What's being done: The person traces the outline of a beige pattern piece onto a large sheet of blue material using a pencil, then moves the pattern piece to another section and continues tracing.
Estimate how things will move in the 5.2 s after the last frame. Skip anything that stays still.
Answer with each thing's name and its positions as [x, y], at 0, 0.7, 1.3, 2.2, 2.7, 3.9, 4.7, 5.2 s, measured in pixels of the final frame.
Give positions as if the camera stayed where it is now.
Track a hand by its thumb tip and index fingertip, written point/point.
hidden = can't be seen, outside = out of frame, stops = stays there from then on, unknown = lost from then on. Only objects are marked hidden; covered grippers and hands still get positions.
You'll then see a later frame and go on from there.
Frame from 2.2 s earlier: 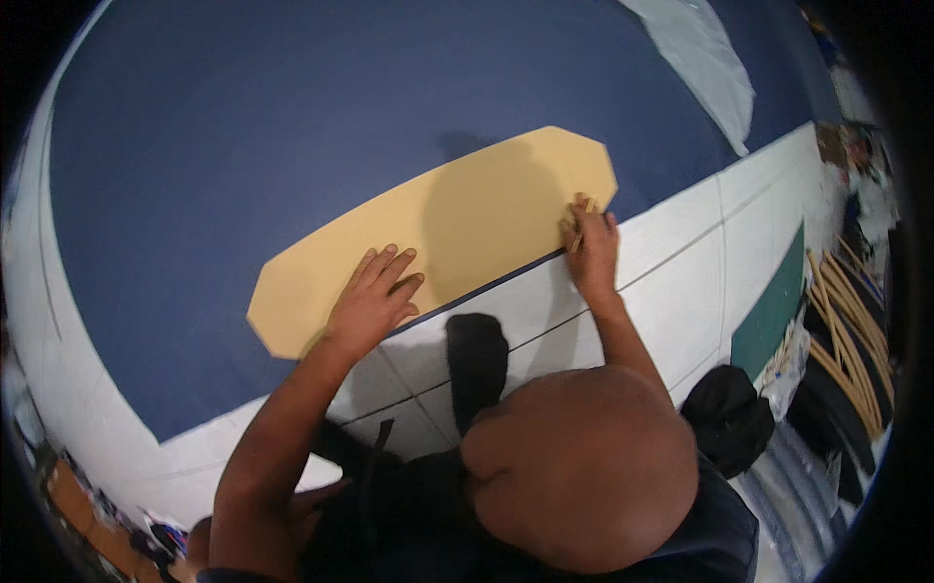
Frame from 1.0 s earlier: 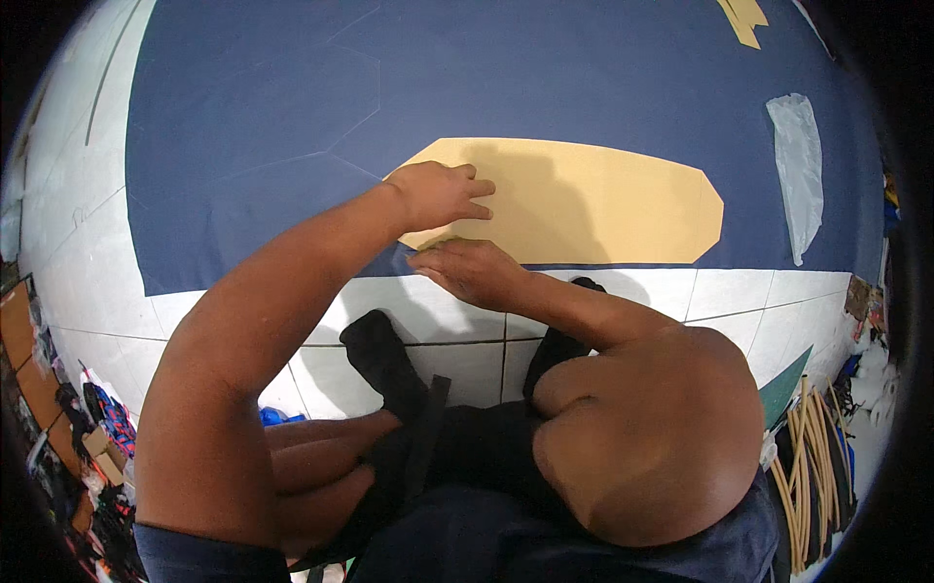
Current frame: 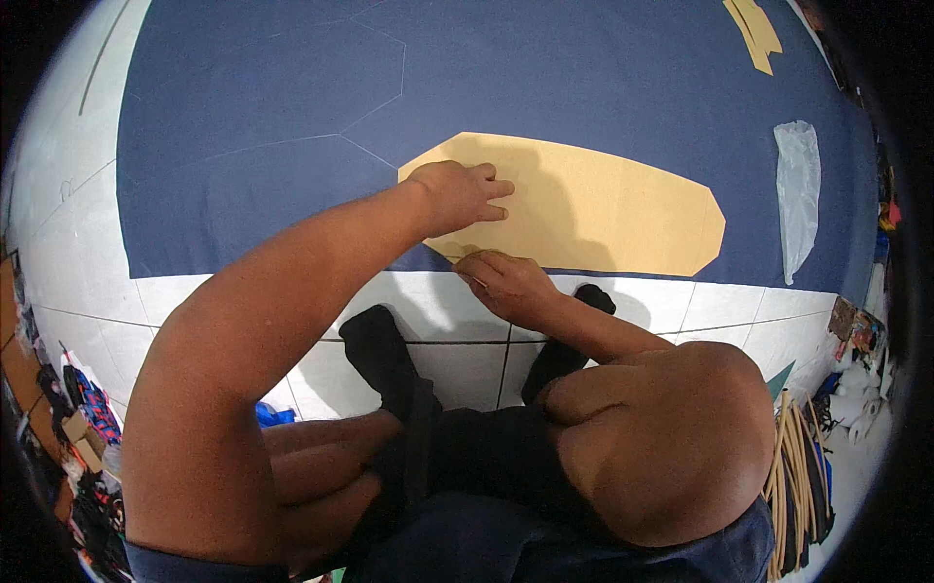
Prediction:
long beige octagonal pattern piece: [566, 206] [566, 206] [566, 206] [566, 206] [566, 206] [570, 86] [548, 74] [561, 86]
thin yellow pencil: [474, 277] [480, 269] [648, 277] [585, 273] [583, 276] [546, 299] [674, 67] [609, 118]
left hand: [456, 219]/[500, 212] [468, 248]/[520, 215] [454, 257]/[509, 218] [519, 253]/[532, 211] [520, 255]/[560, 211] [353, 89]/[361, 51] [341, 90]/[337, 69] [303, 128]/[300, 109]
right hand: [467, 283]/[459, 267] [486, 285]/[479, 265] [643, 277]/[643, 272] [578, 278]/[576, 268] [583, 279]/[586, 267] [539, 313]/[531, 303] [664, 87]/[664, 76] [591, 130]/[592, 102]

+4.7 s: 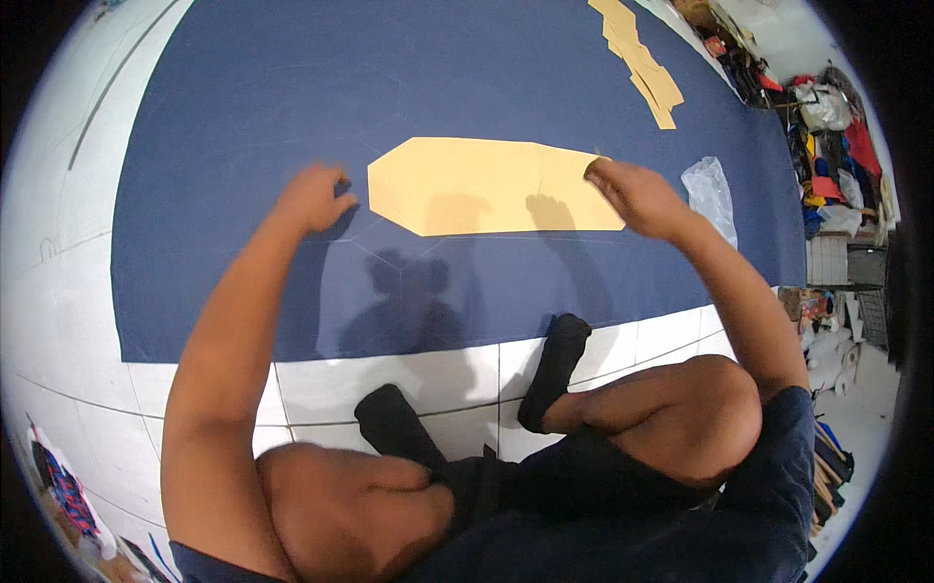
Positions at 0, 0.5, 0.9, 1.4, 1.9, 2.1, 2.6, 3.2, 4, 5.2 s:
long beige octagonal pattern piece: [504, 187] [508, 191] [517, 206] [519, 201] [519, 200] [520, 202] [521, 205] [522, 203] [524, 208] [529, 208]
thin yellow pencil: [600, 172] [550, 214] [562, 228] [561, 226] [562, 227] [562, 228] [562, 230] [564, 232] [561, 247] [558, 250]
left hand: [347, 203]/[340, 183] [319, 234]/[312, 217] [359, 201]/[341, 184] [386, 200]/[348, 174] [387, 202]/[349, 173] [388, 203]/[349, 173] [387, 204]/[348, 174] [388, 204]/[350, 173] [371, 206]/[338, 175] [360, 202]/[327, 173]
right hand: [594, 189]/[593, 180] [538, 227]/[537, 204] [548, 237]/[548, 217] [544, 237]/[546, 217] [543, 238]/[547, 219] [543, 239]/[546, 220] [542, 243]/[546, 223] [544, 244]/[549, 224] [545, 259]/[551, 237] [539, 259]/[545, 239]

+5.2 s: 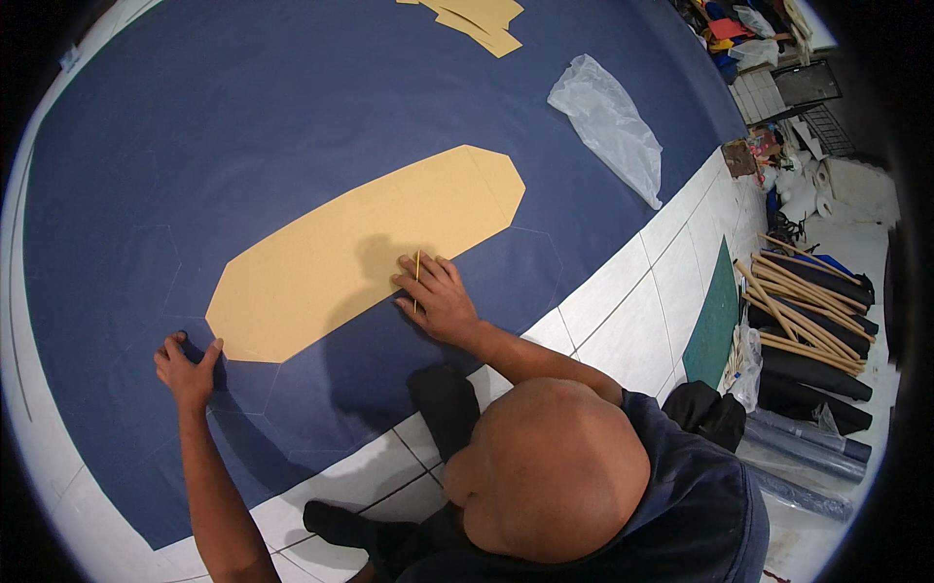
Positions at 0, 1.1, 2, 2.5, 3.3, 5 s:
thin yellow pencil: [417, 281] [435, 274] [434, 273] [282, 280] [283, 343] [224, 284]
left hand: [215, 347]/[178, 336] [298, 347]/[274, 325] [349, 307]/[309, 291] [349, 311]/[307, 295] [355, 310]/[330, 300] [345, 311]/[304, 292]
right hand: [400, 303]/[397, 278] [420, 293]/[414, 270] [421, 288]/[414, 265] [272, 283]/[264, 278] [280, 356]/[283, 348] [218, 290]/[221, 285]

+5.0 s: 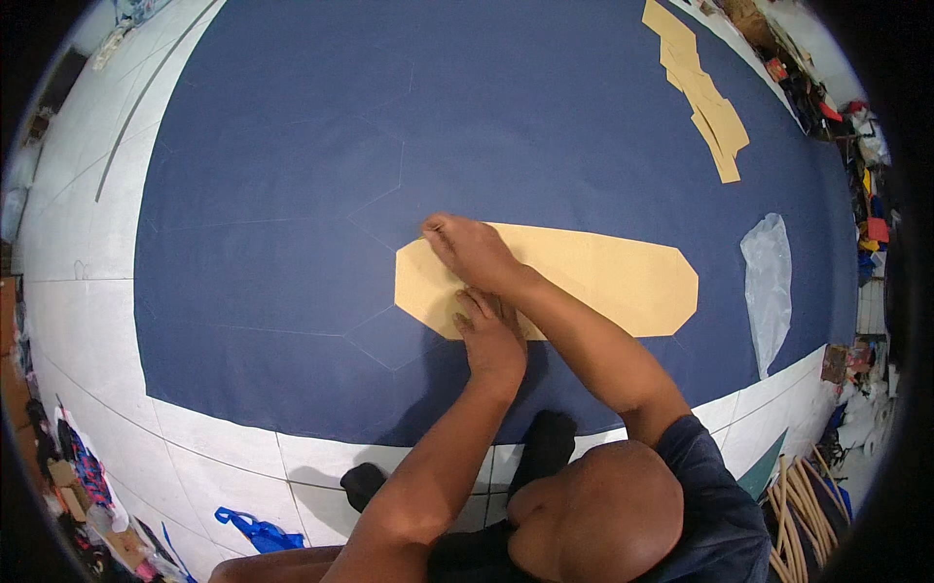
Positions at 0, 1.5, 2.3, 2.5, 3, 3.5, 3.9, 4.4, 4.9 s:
thin yellow pencil: [433, 230] [624, 242] [619, 240] [625, 237] [684, 252] [694, 267] [701, 282] [700, 286] [700, 307]
left hand: [517, 322]/[493, 284] [508, 326]/[544, 282] [560, 324]/[579, 287] [560, 322]/[591, 281] [580, 305]/[616, 278] [578, 307]/[621, 285] [586, 307]/[625, 290] [621, 319]/[660, 291] [642, 305]/[664, 295]
right hand: [428, 233]/[428, 228] [619, 238]/[618, 238] [618, 239]/[613, 238] [624, 239]/[619, 237] [686, 252]/[684, 253] [692, 265]/[691, 266] [703, 280]/[700, 282] [702, 284]/[700, 286] [700, 305]/[700, 304]

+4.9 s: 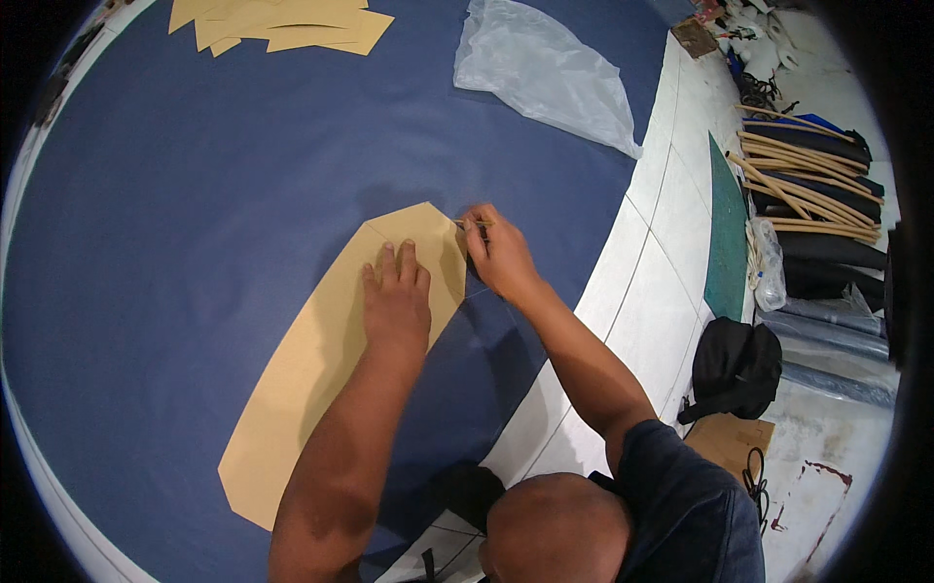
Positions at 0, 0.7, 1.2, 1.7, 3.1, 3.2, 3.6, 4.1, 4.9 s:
long beige octagonal pattern piece: [344, 360] [344, 360] [344, 360] [317, 357] [261, 287] [259, 294] [298, 288] [304, 297] [265, 310]
thin yellow pencil: [471, 223] [490, 239] [522, 290] [400, 421] [287, 284] [272, 276] [290, 261] [296, 260] [267, 288]
left hand: [411, 300]/[422, 258] [417, 317]/[446, 264] [412, 310]/[450, 265] [332, 429]/[302, 396] [282, 542]/[260, 545] [263, 520]/[243, 527] [277, 514]/[254, 524] [276, 515]/[255, 529] [223, 508]/[199, 495]
right hand: [468, 223]/[469, 217] [485, 242]/[486, 235] [514, 289]/[515, 281] [395, 444]/[386, 434] [298, 309]/[282, 295] [285, 296]/[264, 283] [300, 285]/[282, 264] [313, 287]/[286, 264] [284, 296]/[260, 290]

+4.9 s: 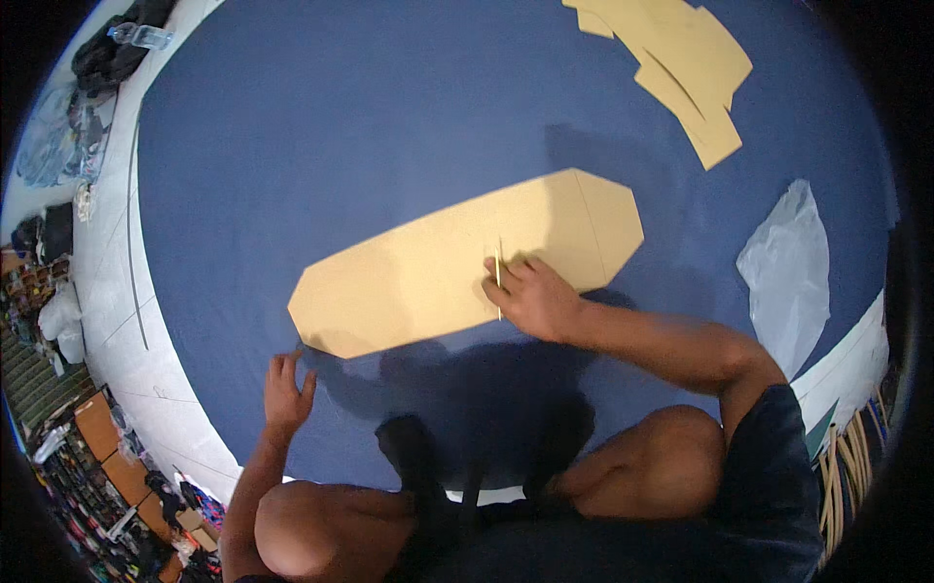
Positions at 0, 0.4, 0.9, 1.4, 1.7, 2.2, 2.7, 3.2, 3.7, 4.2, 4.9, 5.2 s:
long beige octagonal pattern piece: [467, 264] [474, 261] [457, 273] [444, 275] [445, 276] [444, 278] [443, 278] [446, 275] [453, 273] [462, 271] [462, 271] [452, 275]
thin yellow pencil: [499, 283] [539, 298] [577, 317] [570, 313] [580, 312] [577, 315] [575, 318] [576, 310] [586, 312] [632, 304] [635, 303] [637, 298]
left hand: [311, 377]/[297, 353] [398, 373]/[397, 332] [407, 359]/[396, 330] [320, 301]/[294, 297] [318, 306]/[293, 297] [316, 307]/[291, 301] [316, 307]/[291, 302] [314, 306]/[288, 301] [312, 306]/[291, 295] [301, 303]/[282, 298] stops
right hand: [507, 302]/[492, 279] [532, 322]/[519, 300] [570, 333]/[561, 303] [565, 329]/[546, 305] [573, 327]/[559, 301] [573, 328]/[552, 305] [569, 329]/[551, 305] [569, 327]/[556, 302] [574, 323]/[568, 294] [604, 325]/[618, 286] stops

